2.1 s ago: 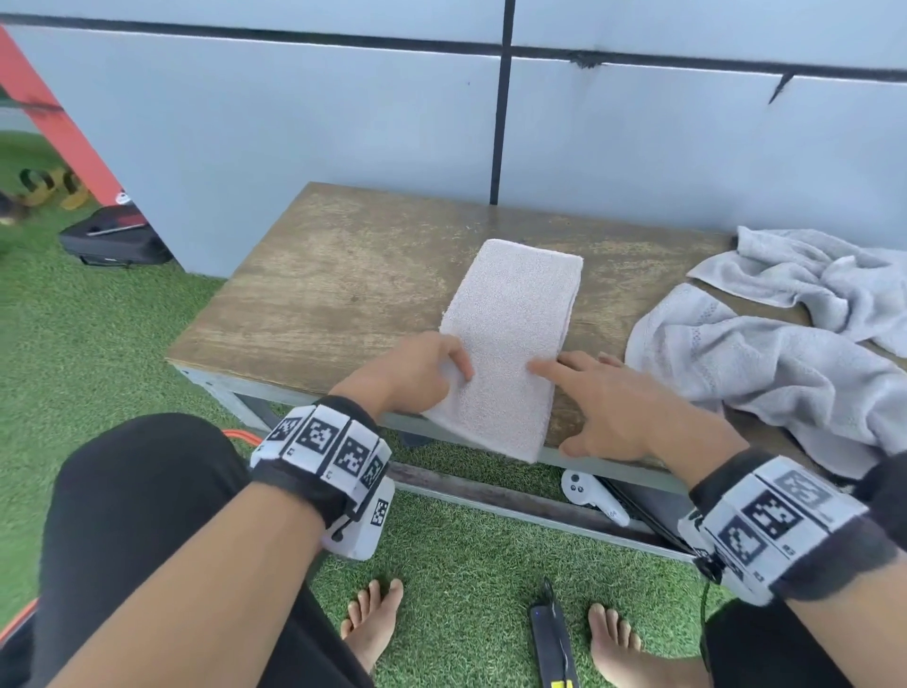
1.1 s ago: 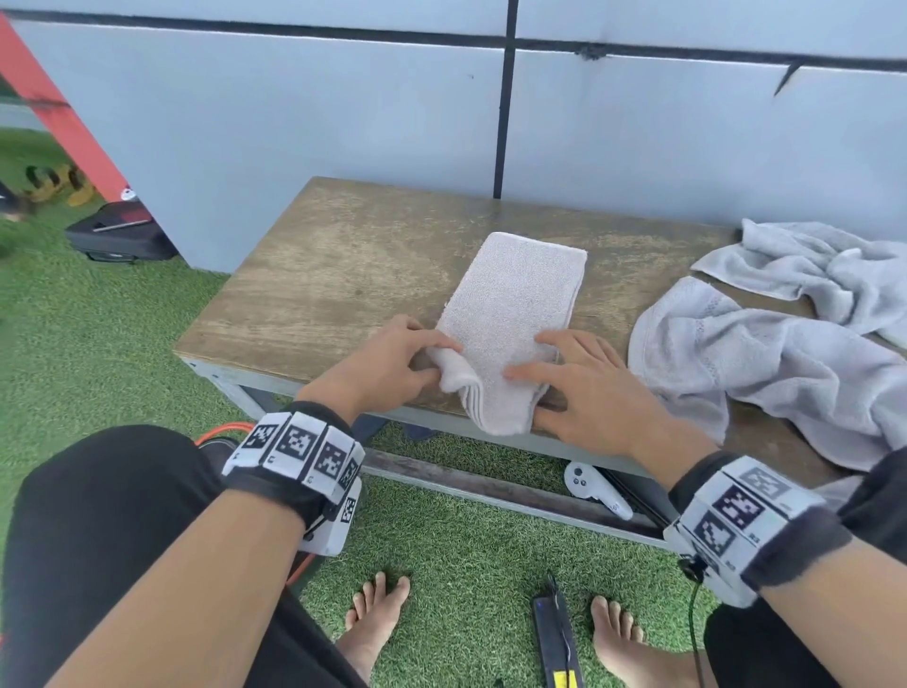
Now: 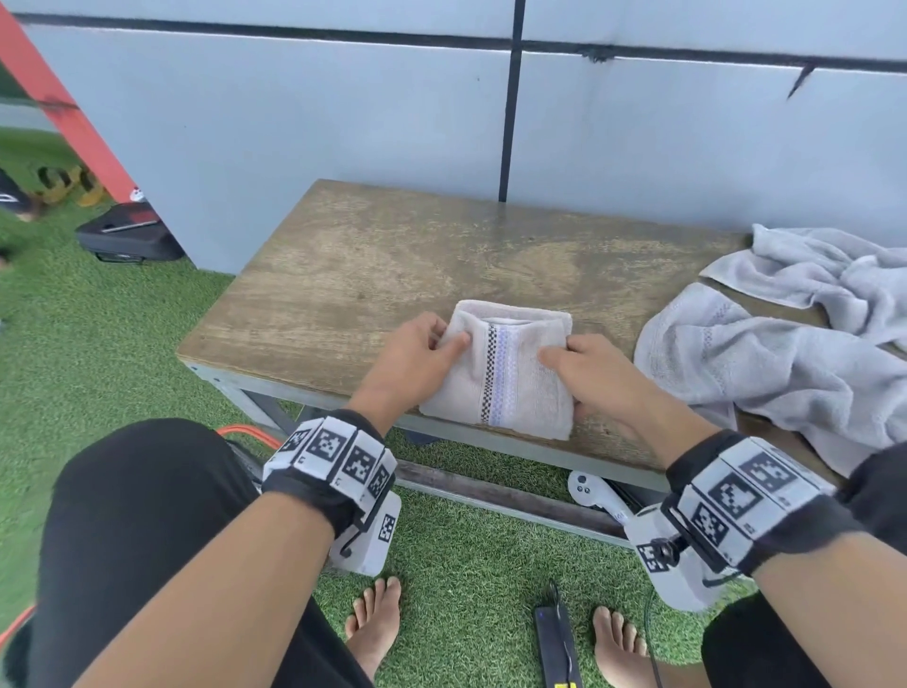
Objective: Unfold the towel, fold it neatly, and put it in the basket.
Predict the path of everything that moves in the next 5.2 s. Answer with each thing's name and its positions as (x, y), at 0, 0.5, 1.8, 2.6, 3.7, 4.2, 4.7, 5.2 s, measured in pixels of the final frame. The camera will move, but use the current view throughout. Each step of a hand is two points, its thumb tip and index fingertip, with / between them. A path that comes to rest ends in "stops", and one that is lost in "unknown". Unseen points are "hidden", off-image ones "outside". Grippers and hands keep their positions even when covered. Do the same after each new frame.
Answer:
light grey towel with checkered stripe: (503, 369) (513, 360) (513, 359) (503, 353) (358, 373) (283, 345) (121, 446) (159, 550)
left hand: (466, 328)/(456, 343) (480, 303)/(461, 335) (514, 337)/(516, 301) (484, 342)/(434, 320) (341, 372)/(320, 332) (281, 319)/(258, 302) (109, 426)/(80, 439) (149, 528)/(104, 551)
right hand: (539, 356)/(546, 377) (556, 333)/(566, 359) (525, 345)/(529, 307) (533, 346)/(567, 339) (423, 364)/(433, 330) (338, 333)/(342, 319) (179, 418)/(191, 405) (163, 520)/(185, 476)

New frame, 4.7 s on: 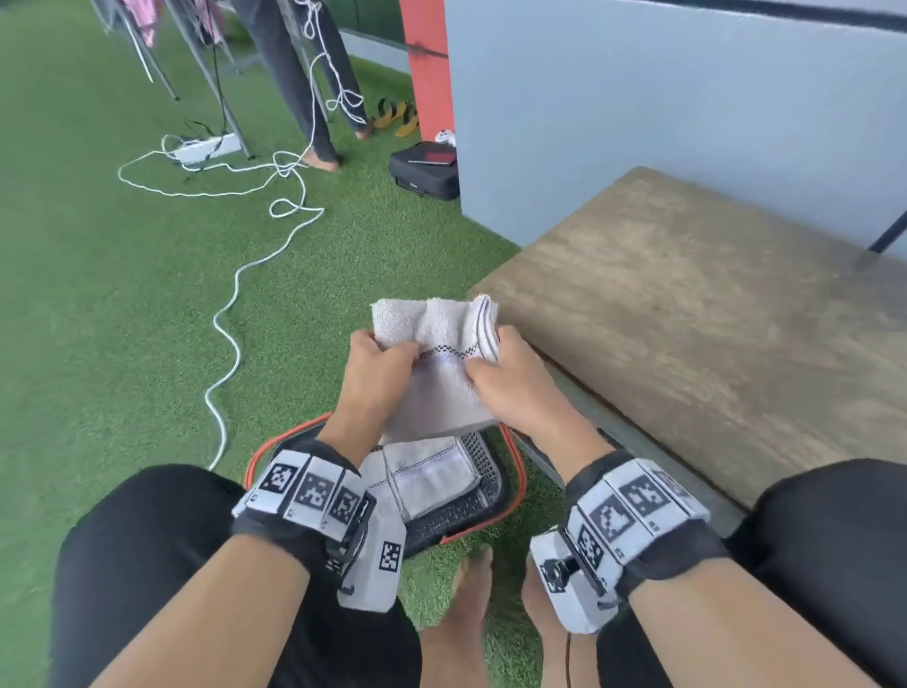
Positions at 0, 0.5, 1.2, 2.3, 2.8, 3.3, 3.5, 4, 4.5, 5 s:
light grey towel with checkered stripe: (437, 366) (391, 445) (354, 482) (350, 470) hidden hidden hidden hidden hidden hidden
left hand: (416, 339)/(391, 337) (385, 422)/(350, 420) (324, 497)/(333, 477) (353, 370)/(360, 377) (451, 319)/(451, 337) (617, 310)/(611, 326) (732, 339)/(714, 360) outside outside outside
right hand: (471, 358)/(479, 350) (400, 423)/(422, 395) (394, 480)/(391, 485) (376, 374)/(372, 384) (487, 332)/(488, 348) (648, 335)/(667, 351) (760, 374)/(793, 384) outside outside outside

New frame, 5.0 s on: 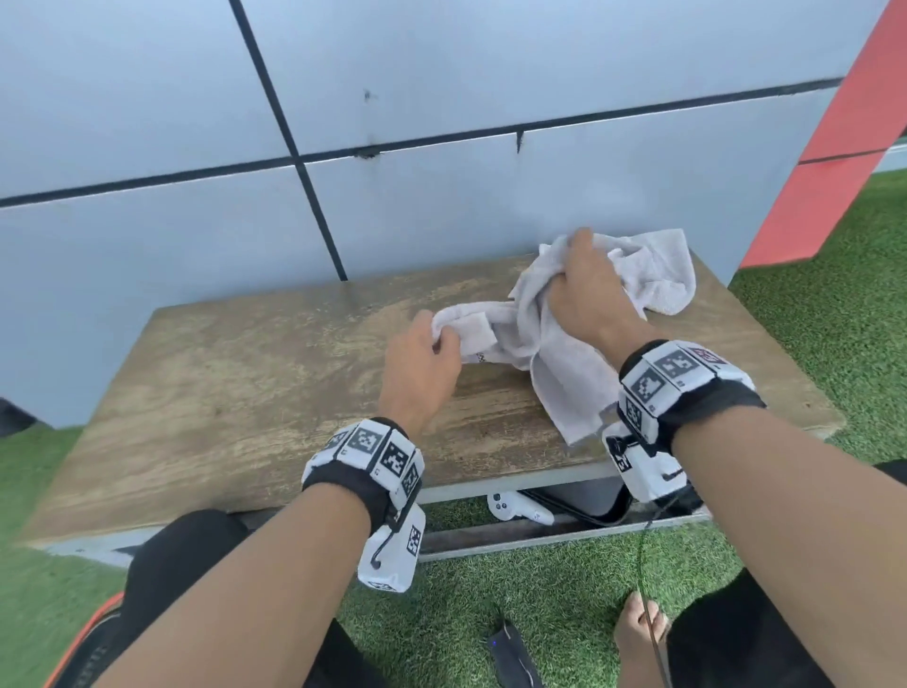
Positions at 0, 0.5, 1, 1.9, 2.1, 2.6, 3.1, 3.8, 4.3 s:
light grey towel with checkered stripe: (546, 338) (414, 347) (391, 355) (417, 348) (416, 348) (409, 348) (407, 385) (394, 348) (377, 205)
left hand: (448, 325)/(446, 342) (402, 329)/(394, 346) (371, 343)/(381, 351) (372, 345)/(375, 357) (357, 330)/(361, 345) (328, 340)/(331, 356) (399, 394)/(390, 415) (410, 379)/(399, 390) (299, 178)/(300, 196)
right hand: (562, 273)/(566, 254) (412, 380)/(398, 328) (450, 342)/(461, 338) (507, 349)/(488, 340) (509, 344)/(492, 340) (512, 310)/(505, 308) (462, 384)/(454, 393) (450, 353)/(444, 366) (459, 146)/(461, 147)

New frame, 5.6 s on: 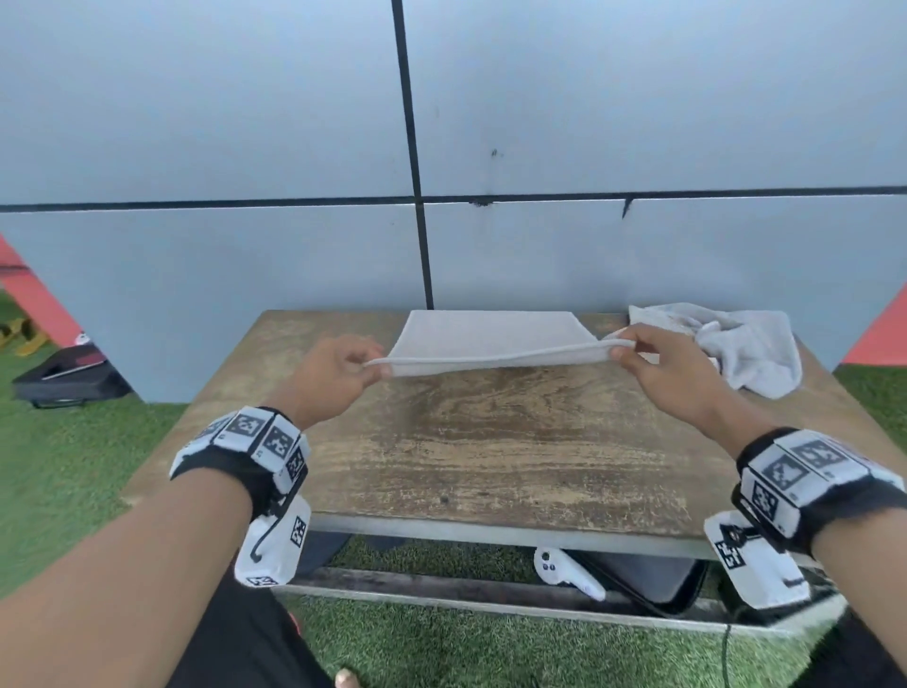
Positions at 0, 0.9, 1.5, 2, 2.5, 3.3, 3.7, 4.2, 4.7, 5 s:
light grey towel with checkered stripe: (496, 345) (507, 463) (494, 413) (497, 433) (509, 423) (513, 440) stops
left hand: (391, 368)/(383, 379) (369, 418)/(371, 444) (397, 320)/(394, 325) (405, 348)/(403, 352) (497, 378)/(496, 360) (547, 394)/(552, 391) (547, 399)/(546, 393) (533, 390)/(530, 392) stops
right hand: (613, 346)/(613, 356) (655, 390)/(650, 407) (573, 308)/(571, 316) (548, 342)/(551, 346) (541, 370)/(547, 363) (559, 397)/(553, 397) (559, 381)/(551, 383) (548, 385)/(538, 384) stops

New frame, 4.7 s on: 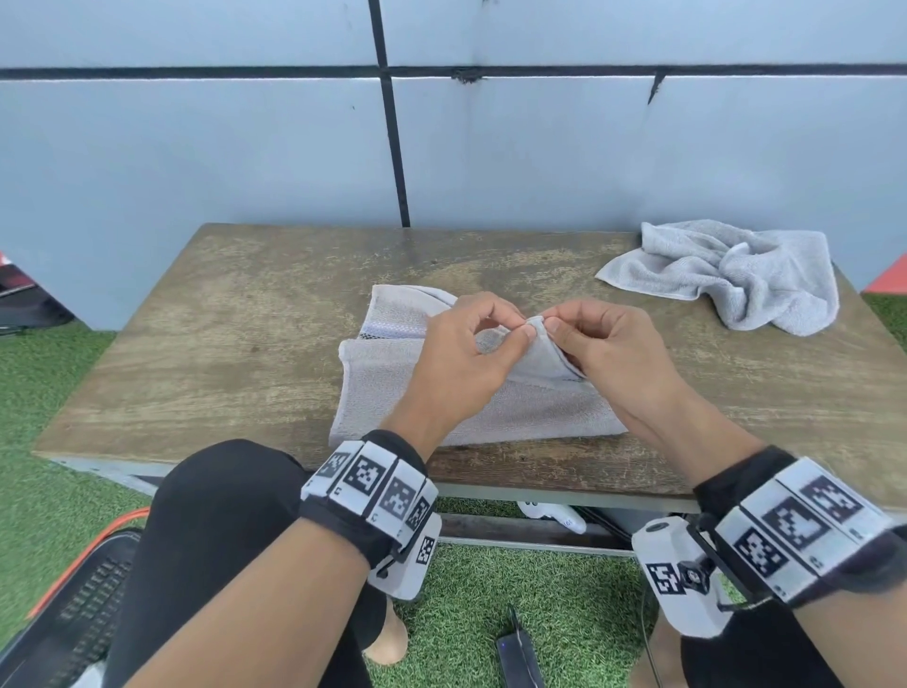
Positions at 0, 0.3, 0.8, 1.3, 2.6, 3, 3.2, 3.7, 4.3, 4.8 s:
light grey towel with checkered stripe: (489, 386) (492, 387) (499, 387) (518, 382) (494, 368) (492, 298) (470, 175) (456, 381) stops
left hand: (526, 331)/(521, 335) (527, 329)/(522, 336) (532, 345)/(523, 353) (489, 368)/(465, 374) (333, 335)/(350, 336) (313, 172)/(306, 179) (266, 11)/(251, 9) (313, 447)/(321, 436) (333, 326)/(330, 333) (342, 331)/(336, 332)
right hand: (546, 322)/(532, 326) (545, 320)/(533, 327) (566, 316)/(557, 324) (593, 281)/(584, 292) (661, 274)/(639, 293) (675, 114)/(658, 132) outside (625, 384)/(627, 406) (593, 299)/(586, 314) (558, 313)/(560, 320)

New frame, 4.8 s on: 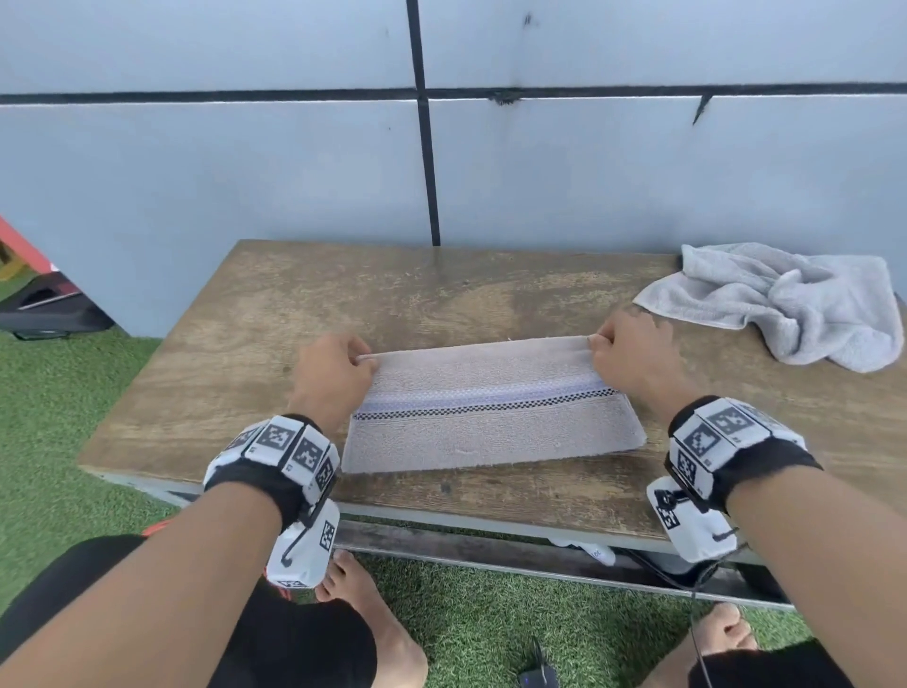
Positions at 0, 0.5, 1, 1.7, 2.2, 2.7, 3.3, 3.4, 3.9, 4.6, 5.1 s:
light grey towel with checkered stripe: (490, 404) (499, 424) (502, 270) (500, 402) (499, 409) (499, 411) (510, 414) (500, 409) (500, 409) (489, 408) (521, 433)
left hand: (373, 354)/(367, 354) (378, 382)/(370, 387) (342, 274)/(343, 260) (379, 423)/(354, 457) (347, 434)/(335, 467) (330, 406)/(332, 437) (427, 394)/(419, 379) (493, 394)/(491, 367) (482, 390)/(474, 347) (437, 387)/(420, 348) (431, 457)/(437, 453)
right hand: (594, 340)/(596, 347) (599, 359)/(611, 362) (671, 256)/(694, 248) (637, 418)/(660, 443) (642, 446)/(654, 455) (646, 432)/(654, 415) (602, 398)/(626, 378) (539, 402)/(546, 365) (523, 407)/(533, 360) (509, 465)/(526, 410) (601, 458)/(567, 398)

